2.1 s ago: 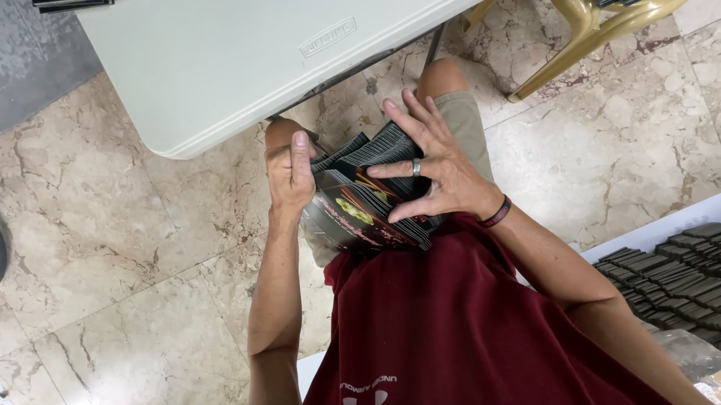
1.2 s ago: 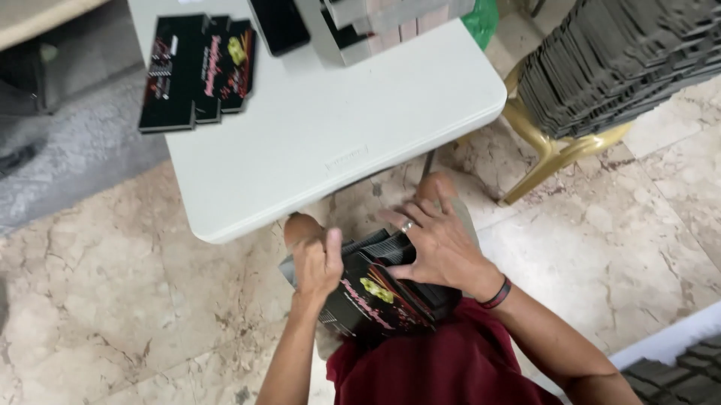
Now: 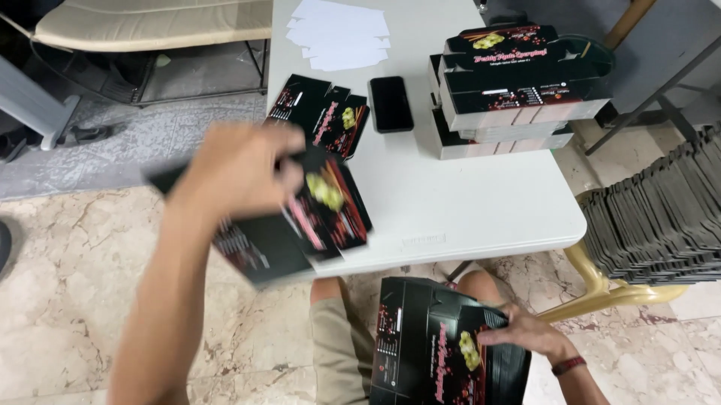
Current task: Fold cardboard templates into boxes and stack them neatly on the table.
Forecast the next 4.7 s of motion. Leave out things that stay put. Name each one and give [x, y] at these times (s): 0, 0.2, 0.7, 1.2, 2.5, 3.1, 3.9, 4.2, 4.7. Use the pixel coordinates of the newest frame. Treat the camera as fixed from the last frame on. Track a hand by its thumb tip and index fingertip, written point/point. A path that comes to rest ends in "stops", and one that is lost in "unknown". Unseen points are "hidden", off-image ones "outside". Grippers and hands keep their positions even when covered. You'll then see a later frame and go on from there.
thick bundle of black printed box templates: [445, 343] [450, 336] [472, 328] [498, 367] [425, 147] [426, 133] [457, 158] [462, 155] [535, 17]
small pile of black printed box templates: [276, 214] [290, 111] [300, 115] stops
left hand: [281, 164]/[283, 183] [318, 64]/[332, 59] [371, 220]/[384, 226] [434, 363]/[440, 343] [379, 154]/[361, 113] [375, 144]/[345, 114] [402, 184]/[366, 153] [406, 184]/[372, 154] [479, 37]/[466, 15]
right hand: [477, 340]/[491, 310] [484, 358]/[497, 339] [500, 352]/[528, 361] [552, 379]/[546, 373] [498, 148]/[515, 113] [511, 135]/[547, 103] [535, 163]/[552, 134] [544, 160]/[554, 131] outside/[636, 13]

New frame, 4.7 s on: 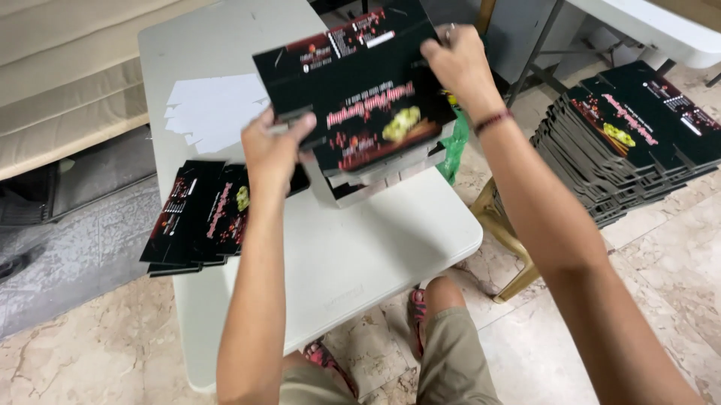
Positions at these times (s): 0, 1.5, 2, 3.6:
thick bundle of black printed box templates: [355, 88] [370, 109] [370, 102] [365, 107]
left hand: [313, 120]/[297, 101] [340, 175]/[315, 182] [338, 136]/[313, 139] [281, 101]/[293, 116]
right hand: [427, 48]/[438, 59] [449, 125]/[451, 113] [456, 120]/[459, 102] [411, 46]/[409, 53]

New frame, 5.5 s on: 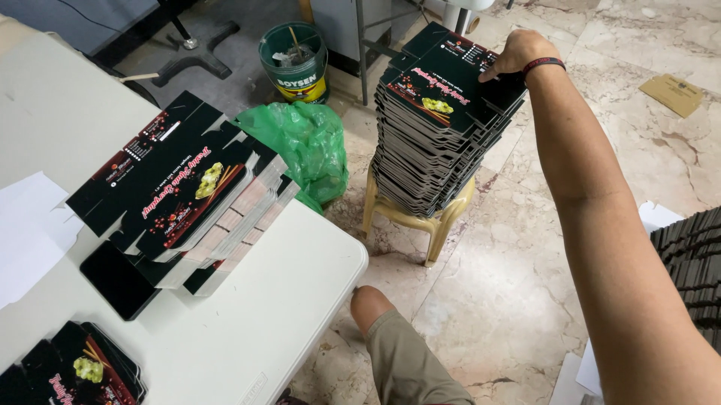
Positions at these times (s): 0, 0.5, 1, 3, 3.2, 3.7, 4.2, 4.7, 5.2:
small pile of black printed box templates: [73, 369] [73, 369] [73, 369] [73, 369] [73, 369] [112, 394] [131, 401] outside [256, 371]
thin batch of black printed box templates: [453, 77] [450, 76] [454, 70] hidden outside outside hidden hidden hidden

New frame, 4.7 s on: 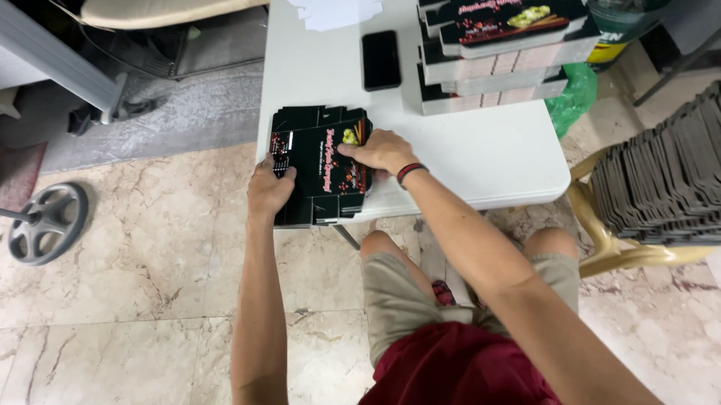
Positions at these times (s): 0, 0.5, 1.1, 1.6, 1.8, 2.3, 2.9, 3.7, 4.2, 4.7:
small pile of black printed box templates: [319, 165] [389, 201] [453, 122] [451, 115] [450, 129] [447, 113] [447, 146] [445, 138] [454, 127] [440, 143]
left hand: [291, 171]/[269, 157] [377, 214]/[341, 198] [407, 153]/[383, 117] [427, 142]/[373, 94] [431, 152]/[400, 119] [428, 150]/[406, 116] [420, 175]/[404, 162] [388, 166]/[379, 130] [418, 147]/[397, 127] [405, 147]/[393, 121]
right hand: [331, 152]/[369, 155] [436, 201]/[427, 212] [543, 123]/[546, 99] [524, 106]/[570, 66] [519, 136]/[543, 112] [508, 128]/[539, 105] [500, 156]/[531, 126] [502, 128]/[530, 62] [488, 104]/[524, 92] [496, 125]/[502, 108]

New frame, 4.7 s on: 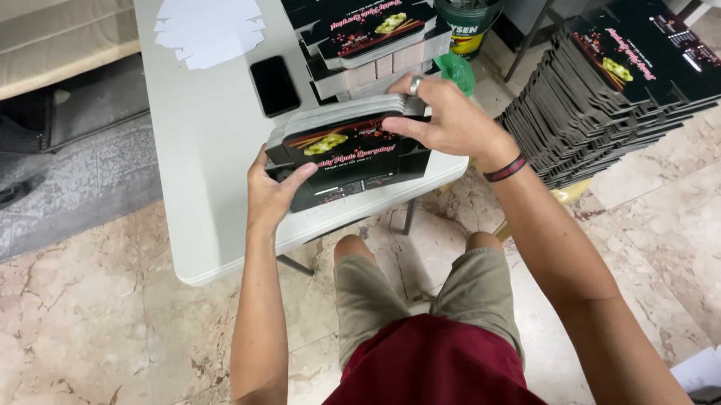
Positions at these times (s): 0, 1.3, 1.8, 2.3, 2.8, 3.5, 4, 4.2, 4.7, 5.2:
small pile of black printed box templates: [349, 152] [351, 154] [348, 157] [355, 208] [432, 265] [408, 290] [396, 300] [399, 303] [420, 306] [407, 301]
left hand: [314, 164]/[296, 142] [341, 163]/[304, 130] [336, 170]/[314, 117] [226, 286]/[246, 208] [409, 263]/[380, 244] [366, 284]/[359, 261] [346, 295]/[350, 275] [360, 302]/[337, 285] [369, 243]/[376, 260] [337, 242]/[344, 271]
right hand: [384, 124]/[387, 108] [349, 160]/[371, 111] [335, 160]/[356, 120] [392, 208]/[406, 187] [464, 252]/[479, 227] [422, 248]/[439, 247] [410, 266]/[431, 256] [402, 279]/[428, 262] [397, 292]/[416, 265] [381, 287]/[412, 263]

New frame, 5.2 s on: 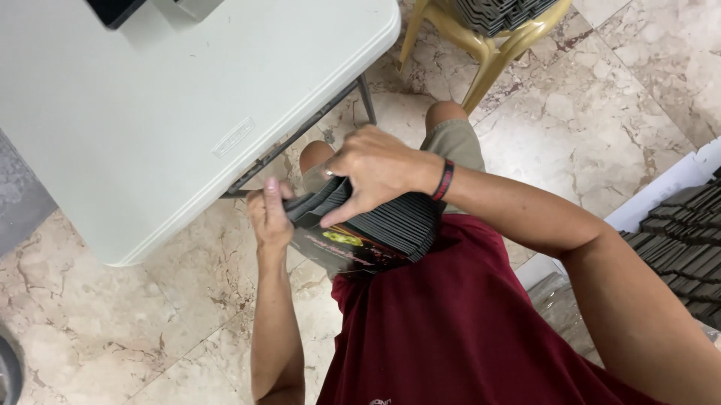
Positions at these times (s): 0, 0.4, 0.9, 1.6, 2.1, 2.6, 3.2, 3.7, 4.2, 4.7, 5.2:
left hand: [269, 181]/[292, 207] [263, 175]/[291, 206] [255, 185]/[285, 216] [254, 186]/[279, 217] [251, 186]/[278, 216] [255, 183]/[280, 214] [254, 185]/[281, 215] [256, 184]/[282, 214] [254, 182]/[281, 212] [256, 182]/[283, 212] [263, 181]/[287, 209]
right hand: [319, 228]/[351, 187] [422, 168]/[384, 181] [392, 227]/[387, 221] [389, 181]/[368, 170] [392, 212]/[368, 185] [389, 223]/[364, 190] [387, 209]/[366, 185] [383, 222]/[360, 191] [383, 191]/[361, 173] [380, 220]/[360, 187] [379, 197]/[353, 188]

